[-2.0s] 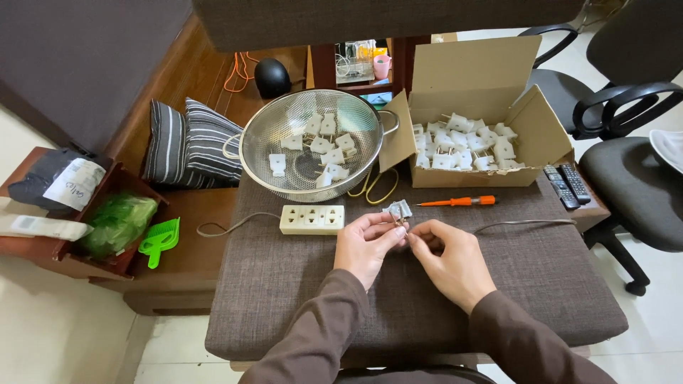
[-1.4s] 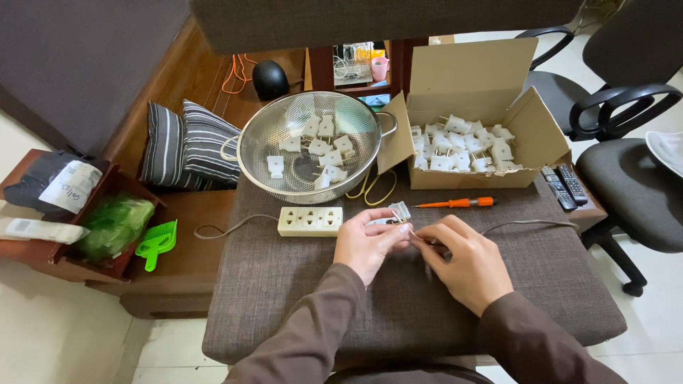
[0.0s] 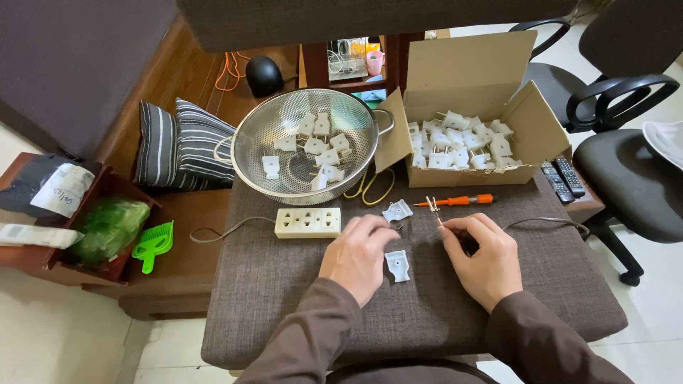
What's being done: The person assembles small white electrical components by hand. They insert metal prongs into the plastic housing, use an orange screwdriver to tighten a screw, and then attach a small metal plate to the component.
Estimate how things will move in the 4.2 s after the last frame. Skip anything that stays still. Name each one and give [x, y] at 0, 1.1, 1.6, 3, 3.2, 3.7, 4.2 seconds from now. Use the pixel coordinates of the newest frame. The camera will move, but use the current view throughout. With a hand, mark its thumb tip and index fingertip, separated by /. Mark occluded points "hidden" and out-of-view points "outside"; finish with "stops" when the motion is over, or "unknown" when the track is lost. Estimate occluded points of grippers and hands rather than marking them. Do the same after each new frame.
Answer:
white plug housing base half: [397, 266] [422, 237] [419, 238] [414, 231] stops
gray power cord with metal prongs: [521, 221] [521, 221] [509, 220] [506, 215] stops
left hand: [382, 241]/[396, 240] [412, 250]/[410, 232] [408, 238]/[406, 231] [392, 235]/[410, 232] [400, 236]/[409, 232] [396, 239]/[408, 232] [388, 233]/[407, 232]
right hand: [444, 231]/[444, 227] [446, 230]/[442, 224] [436, 241]/[429, 239] [424, 247]/[415, 241] stops

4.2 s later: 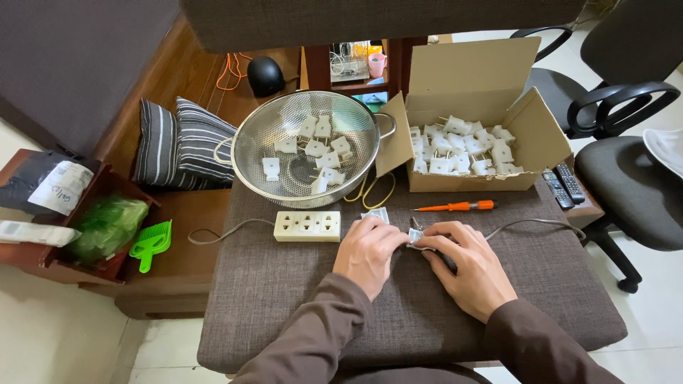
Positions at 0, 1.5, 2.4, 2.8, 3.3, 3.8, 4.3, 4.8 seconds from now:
left hand: [388, 239]/[407, 238] [405, 228]/[408, 226] [405, 229]/[406, 219] [406, 232]/[406, 225] [409, 247]/[410, 239] [410, 251]/[410, 245] stops
right hand: [427, 254]/[416, 246] [426, 255]/[415, 244] [422, 256]/[411, 243] [422, 256]/[410, 242] [423, 257]/[414, 243] [432, 246]/[428, 242] stops

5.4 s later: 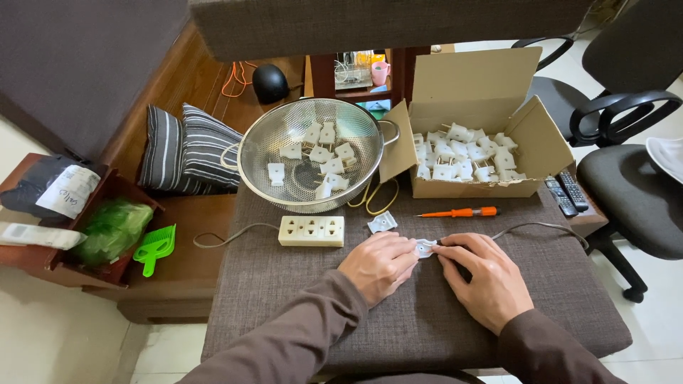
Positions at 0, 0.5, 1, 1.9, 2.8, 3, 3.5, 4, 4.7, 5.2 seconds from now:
left hand: [412, 267]/[417, 257] [412, 256]/[416, 251] [411, 258]/[411, 255] [403, 248]/[405, 251] [404, 255]/[417, 243] [405, 257]/[417, 241] [398, 249]/[412, 237] [395, 250]/[411, 244] [402, 263]/[415, 250] [408, 263]/[414, 253]
right hand: [442, 258]/[434, 249] [428, 261]/[422, 250] [428, 260]/[421, 253] [430, 260]/[421, 252] [433, 260]/[419, 252] [432, 259]/[421, 250] [432, 259]/[424, 252] [431, 260]/[423, 251] [429, 257]/[422, 246] [429, 259]/[418, 242]

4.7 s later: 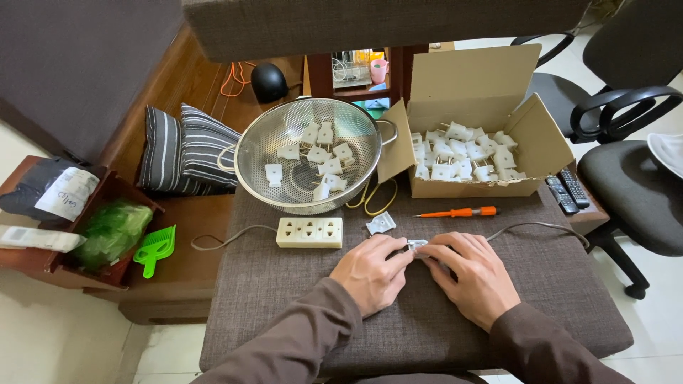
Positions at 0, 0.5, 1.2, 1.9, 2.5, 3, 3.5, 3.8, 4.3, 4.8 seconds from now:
white plug housing cover half: [380, 224] [380, 224] [380, 224] [380, 224] [380, 224] [393, 224] [416, 211] [465, 224] [446, 234] [447, 232]
gray power cord with metal prongs: [511, 225] [510, 224] [509, 224] [509, 223] [510, 223] [511, 226] [513, 225] [540, 224] [526, 223] [523, 223]
left hand: [400, 265]/[413, 252] [405, 265]/[411, 255] [405, 267]/[413, 253] [405, 267]/[414, 254] [404, 266]/[411, 257] [410, 266]/[407, 263] [409, 264]/[404, 264] [409, 264]/[409, 262] stops
right hand: [427, 259]/[420, 247] [427, 260]/[415, 243] [425, 259]/[422, 246] [424, 257]/[434, 251] [421, 234]/[417, 225] [411, 232]/[409, 225] [425, 227]/[419, 211] [470, 236]/[457, 224] [445, 238]/[441, 230] [445, 236]/[438, 224]

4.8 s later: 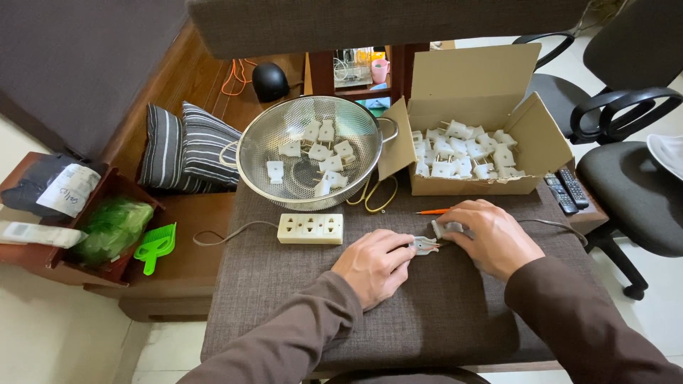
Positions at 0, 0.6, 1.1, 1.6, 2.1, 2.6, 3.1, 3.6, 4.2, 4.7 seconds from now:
white plug housing cover half: [447, 227] [428, 245] [426, 245] [424, 245] [424, 244] [420, 244] hidden hidden hidden [413, 248]
gray power cord with metal prongs: [523, 220] [514, 223] [513, 223] [513, 223] [513, 223] [514, 222] [507, 224] [511, 222] [503, 222] [497, 220]
tiny metal nut: [383, 211] [383, 211] [383, 211] [383, 211] [383, 211] [383, 211] [384, 211] [384, 212] [400, 227] [408, 243]
left hand: [408, 259]/[411, 256] [407, 257]/[411, 255] [405, 252]/[407, 252] [407, 253]/[405, 252] [412, 255]/[409, 252] [412, 257]/[412, 253] [410, 255]/[407, 255] [412, 256]/[410, 253] [402, 258]/[397, 259] [401, 256]/[396, 254]
right hand: [445, 232]/[439, 220] [430, 254]/[423, 237] [426, 253]/[421, 239] [424, 253]/[419, 239] [429, 254]/[426, 239] [437, 251]/[435, 246] [388, 217]/[387, 217] [388, 213]/[391, 213] [401, 233]/[408, 228] [410, 249]/[410, 246]

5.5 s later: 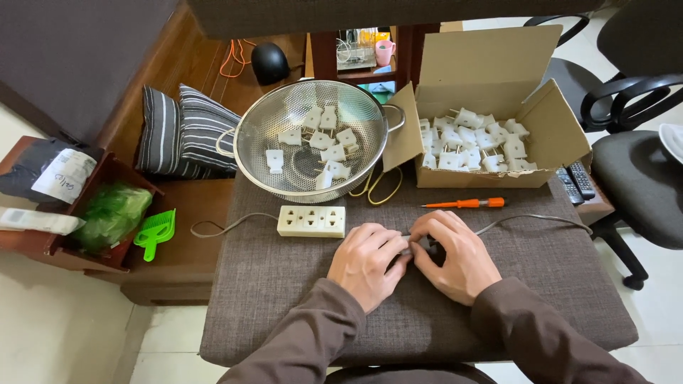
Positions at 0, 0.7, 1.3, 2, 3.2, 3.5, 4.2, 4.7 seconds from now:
white plug housing base half: hidden hidden hidden hidden [425, 275] [426, 276] [425, 293] [424, 292]
white plug housing cover half: [412, 249] hidden hidden hidden [425, 272] [426, 273] [425, 290] [424, 289]
gray power cord with metal prongs: [506, 218] [507, 217] [509, 217] [509, 217] [516, 225] [516, 226] [510, 240] [519, 242]
left hand: [408, 255]/[405, 246] [405, 254]/[411, 246] [404, 254]/[415, 244] [404, 254]/[413, 246] [425, 282]/[405, 279] [423, 281]/[411, 277] [423, 298]/[414, 296] [416, 300]/[416, 295]
right hand: [414, 246]/[416, 244] [417, 239]/[416, 237] [419, 236]/[417, 236] [418, 236]/[418, 237] [386, 240]/[373, 248] [393, 237]/[384, 246] [371, 257]/[369, 256] [411, 245]/[408, 246]

